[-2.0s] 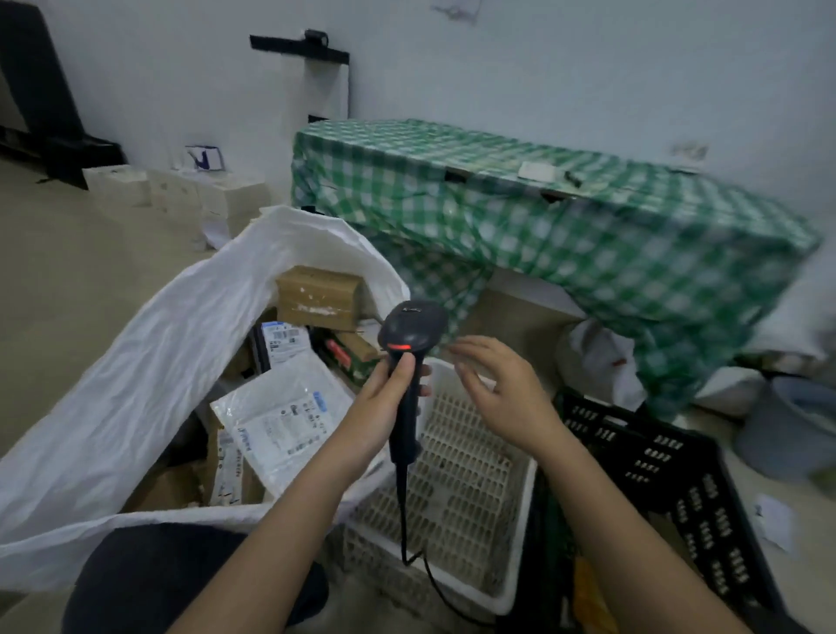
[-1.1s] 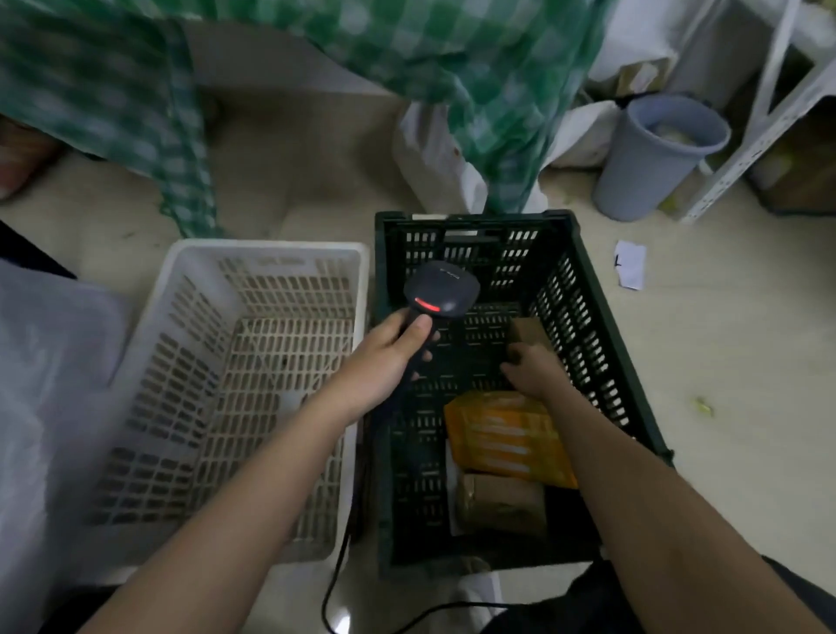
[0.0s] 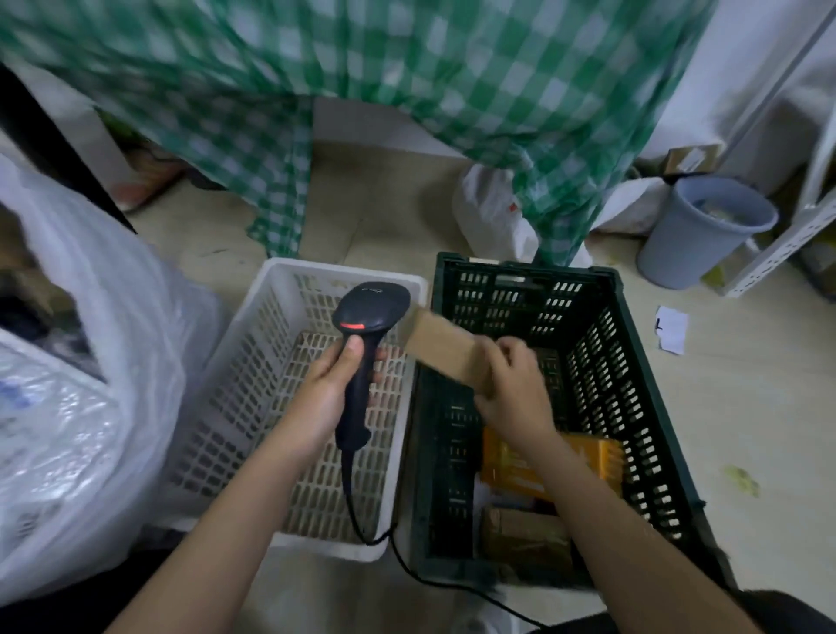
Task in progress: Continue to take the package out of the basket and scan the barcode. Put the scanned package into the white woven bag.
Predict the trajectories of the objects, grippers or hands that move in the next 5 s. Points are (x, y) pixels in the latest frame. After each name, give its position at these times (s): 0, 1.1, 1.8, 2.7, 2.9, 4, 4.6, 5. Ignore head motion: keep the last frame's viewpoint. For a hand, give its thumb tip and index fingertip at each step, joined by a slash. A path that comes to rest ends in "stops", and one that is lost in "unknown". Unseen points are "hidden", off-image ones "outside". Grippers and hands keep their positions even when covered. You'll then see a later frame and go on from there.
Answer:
black handheld barcode scanner: (362, 342) (425, 371) (466, 378) (28, 343) outside (20, 232) outside outside
brown cardboard box with long white label: (447, 349) (424, 383) (412, 383) outside outside outside outside outside
large white woven bag: (91, 392) (91, 392) (91, 392) (91, 392) (91, 392) outside outside outside
left hand: (356, 338)/(381, 345) (416, 364)/(434, 371) (392, 386)/(363, 377) outside outside outside outside outside
right hand: (479, 397)/(479, 339) (423, 395)/(412, 377) (470, 382)/(458, 368) outside/(24, 378) outside (6, 292)/(36, 255) outside outside

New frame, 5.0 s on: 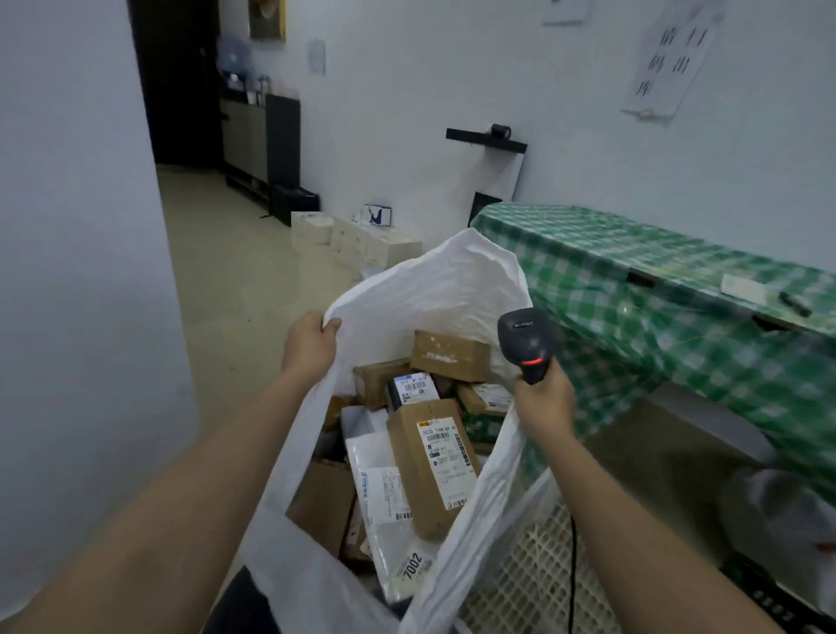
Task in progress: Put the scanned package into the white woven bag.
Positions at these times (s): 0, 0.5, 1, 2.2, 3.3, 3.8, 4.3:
black handheld barcode scanner: (529, 349) (544, 251) (552, 285) outside outside outside outside
large white woven bag: (392, 444) (400, 372) (424, 369) (598, 539) stops
left hand: (330, 315)/(326, 333) (352, 219)/(350, 221) (369, 222)/(367, 227) (686, 418)/(689, 390) outside outside outside
right hand: (520, 379)/(521, 361) (535, 280)/(538, 277) (550, 312)/(553, 308) (818, 515)/(827, 519) outside outside outside

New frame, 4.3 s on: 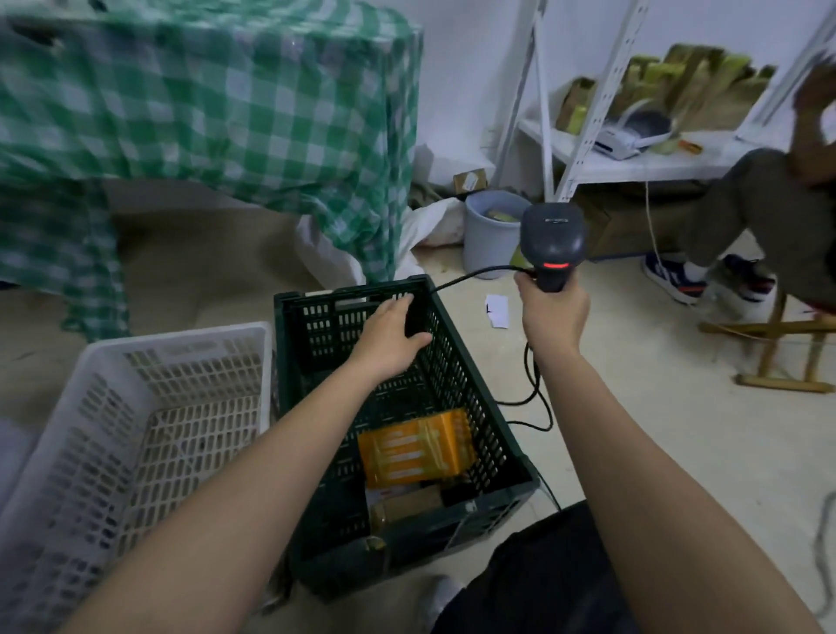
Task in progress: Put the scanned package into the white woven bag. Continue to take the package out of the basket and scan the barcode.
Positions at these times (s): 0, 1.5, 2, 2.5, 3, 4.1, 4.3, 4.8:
black handheld barcode scanner: (553, 255) (450, 367) (368, 339) (256, 409) (271, 396) (156, 206) outside hidden
orange and yellow taped box: (415, 448) (417, 436) (302, 388) (254, 438) (260, 428) (56, 303) outside hidden
left hand: (431, 331)/(412, 293) (447, 458)/(425, 402) (292, 440)/(232, 368) (195, 453)/(182, 453) (179, 441)/(153, 415) outside unknown
right hand: (520, 273)/(533, 273) (444, 386)/(452, 381) (349, 362)/(362, 356) (239, 436)/(248, 427) (283, 420)/(300, 408) (119, 247)/(164, 268) outside unknown

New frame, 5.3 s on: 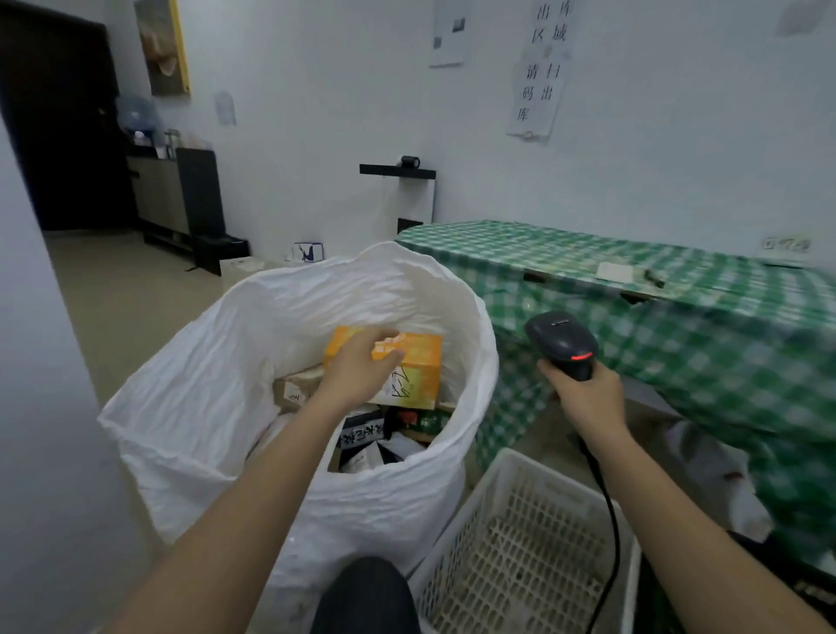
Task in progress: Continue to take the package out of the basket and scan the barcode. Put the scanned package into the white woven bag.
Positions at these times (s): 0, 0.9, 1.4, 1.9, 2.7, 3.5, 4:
black handheld barcode scanner: (567, 350) outside outside outside outside outside outside
orange and yellow taped box: (389, 366) (385, 457) stops
left hand: (402, 346)/(398, 330) (736, 562)/(732, 550) outside outside outside outside/(722, 627) (648, 596)/(612, 583)
right hand: (540, 360)/(552, 370) outside outside outside outside outside outside

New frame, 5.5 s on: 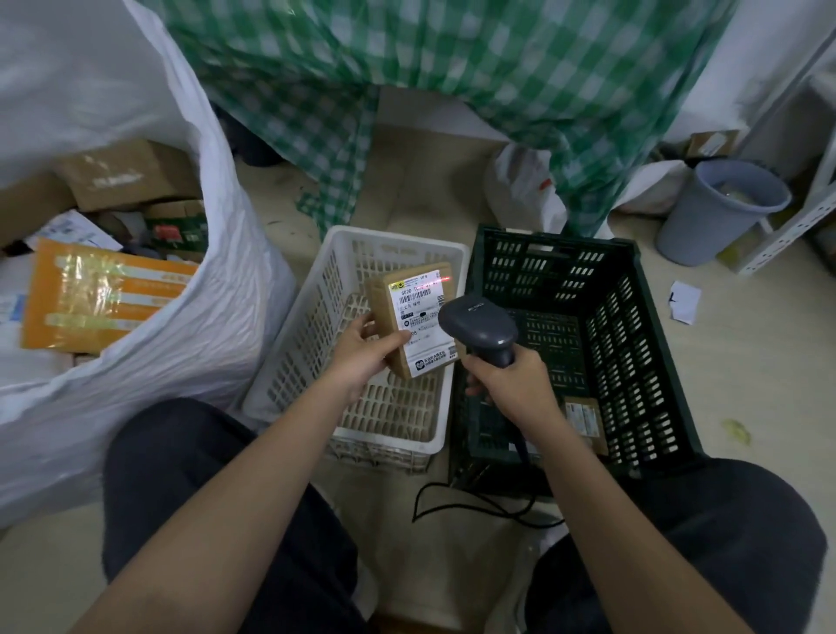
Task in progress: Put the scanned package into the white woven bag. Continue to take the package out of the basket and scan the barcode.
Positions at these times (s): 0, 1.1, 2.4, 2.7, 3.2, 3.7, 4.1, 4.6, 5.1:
black handheld barcode scanner: (485, 335) (510, 291) (612, 310) (634, 332) (587, 367) (580, 374) (583, 362) (589, 296) (532, 231)
brown cardboard box with wide white label: (418, 319) (408, 275) (52, 197) stops
small white mailer pouch: (535, 429) (535, 429) (535, 429) (535, 429) (535, 429) (540, 449) (545, 418) (541, 335) (443, 294)
left hand: (408, 334)/(382, 311) (392, 303)/(366, 274) (478, 246)/(469, 221) (542, 349)/(536, 331) (536, 413)/(527, 400) (526, 429)/(518, 410) (529, 400)/(526, 396) (527, 314)/(530, 300) (406, 284)/(407, 283)
right hand: (467, 359)/(474, 365) (480, 317)/(486, 321) (578, 326)/(579, 332) (607, 346)/(611, 350) (575, 378)/(576, 386) (568, 382)/(569, 392) (569, 371)/(573, 378) (560, 316)/(572, 308) (492, 259)/(509, 250)

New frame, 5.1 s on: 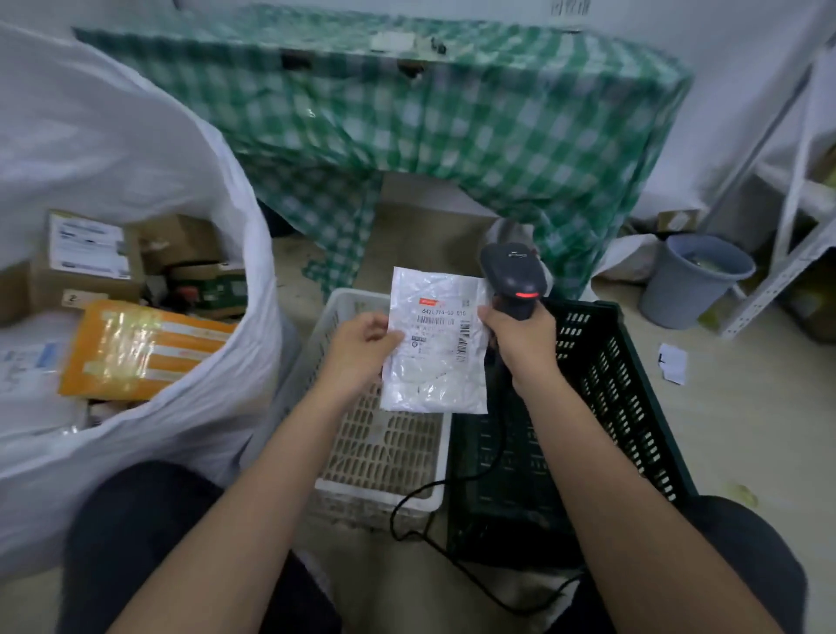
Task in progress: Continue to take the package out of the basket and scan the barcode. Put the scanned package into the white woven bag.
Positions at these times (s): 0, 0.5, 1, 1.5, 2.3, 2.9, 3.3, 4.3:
black handheld barcode scanner: (515, 285) (468, 339) (463, 346) (467, 334) (399, 253) (638, 388) (685, 421) (627, 415)
small white mailer pouch: (436, 340) (398, 316) (401, 319) (400, 310) (110, 279) hidden hidden hidden
small brown labelled carton: (582, 471) (582, 471) (582, 471) (582, 471) (582, 471) (582, 471) (582, 471) (575, 487)
left hand: (402, 332)/(403, 332) (369, 313)/(368, 312) (370, 315)/(370, 314) (369, 305)/(369, 304) (86, 224)/(56, 226) (540, 345)/(531, 323) (592, 447)/(579, 430) (557, 469)/(547, 449)
right hand: (480, 310)/(495, 302) (448, 369)/(451, 381) (451, 384)/(457, 393) (455, 373)/(457, 383) (374, 283)/(377, 295) (609, 404)/(614, 414) (658, 430)/(662, 438) (609, 419)/(612, 427)

